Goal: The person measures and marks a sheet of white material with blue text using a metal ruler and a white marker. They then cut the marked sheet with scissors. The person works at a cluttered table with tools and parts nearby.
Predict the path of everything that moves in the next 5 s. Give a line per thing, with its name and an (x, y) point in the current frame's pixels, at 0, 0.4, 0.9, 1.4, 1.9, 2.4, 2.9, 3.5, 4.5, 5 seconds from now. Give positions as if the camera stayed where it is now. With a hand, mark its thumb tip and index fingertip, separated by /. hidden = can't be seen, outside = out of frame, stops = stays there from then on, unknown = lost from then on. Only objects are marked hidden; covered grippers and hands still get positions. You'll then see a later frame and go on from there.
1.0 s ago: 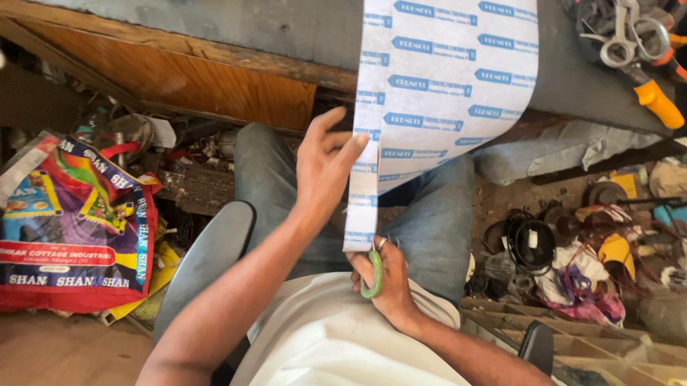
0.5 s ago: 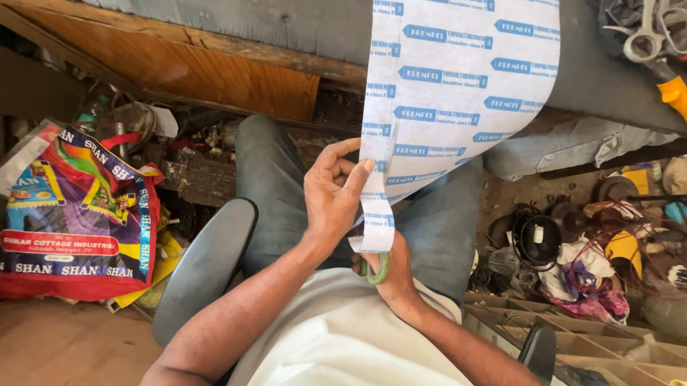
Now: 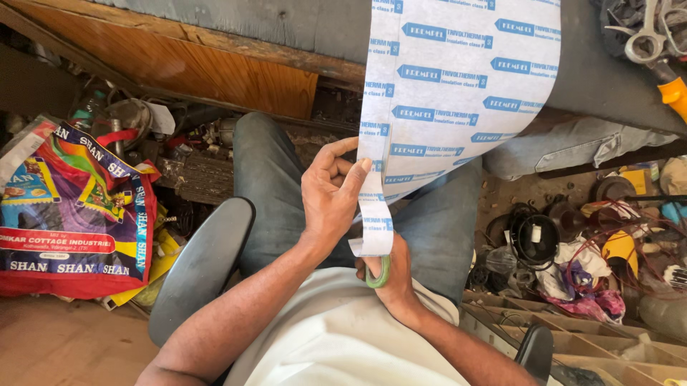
white insulation sheet with blue text: (451, 91) (447, 77) (449, 74) (450, 71) (446, 68) (449, 77) stops
green-handled scissors: (382, 206) (380, 206) (383, 196) (383, 193) (382, 193) (382, 195) (381, 191) (380, 208) (378, 197) (380, 196)
left hand: (367, 163)/(360, 141) (364, 150)/(356, 126) (367, 146)/(359, 120) (368, 146)/(359, 120) (368, 132)/(355, 100) (367, 147)/(356, 119) (367, 149)/(355, 120) (363, 177)/(354, 152) (362, 155)/(352, 129) (364, 157)/(354, 129)
right hand: (359, 245)/(360, 247) (359, 245)/(360, 242) (363, 229)/(361, 232) (362, 233)/(363, 233) (363, 241)/(365, 238) (361, 238)/(366, 237) (362, 233)/(363, 234) (358, 231)/(353, 221) (358, 227)/(357, 238) (362, 226)/(358, 239)

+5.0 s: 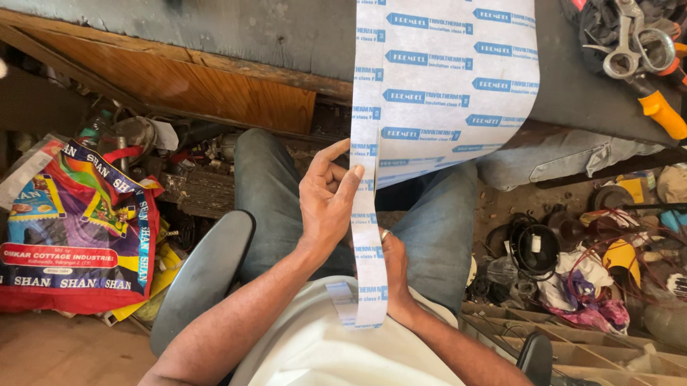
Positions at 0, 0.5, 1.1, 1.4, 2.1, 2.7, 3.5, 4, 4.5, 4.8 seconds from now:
left hand: (359, 172)/(349, 145) (362, 152)/(350, 121) (359, 164)/(349, 135) (360, 147)/(344, 115) (359, 162)/(345, 129) (362, 125)/(345, 93) (361, 154)/(346, 123) (359, 136)/(343, 106) (355, 150)/(340, 120) (355, 150)/(340, 121)
right hand: (359, 239)/(356, 252) (359, 239)/(355, 246) (362, 237)/(356, 246) (359, 240)/(359, 250) (356, 240)/(356, 242) (350, 241)/(355, 248) (361, 232)/(360, 238) (355, 241)/(356, 247) (353, 237)/(354, 242) (352, 234)/(353, 239)

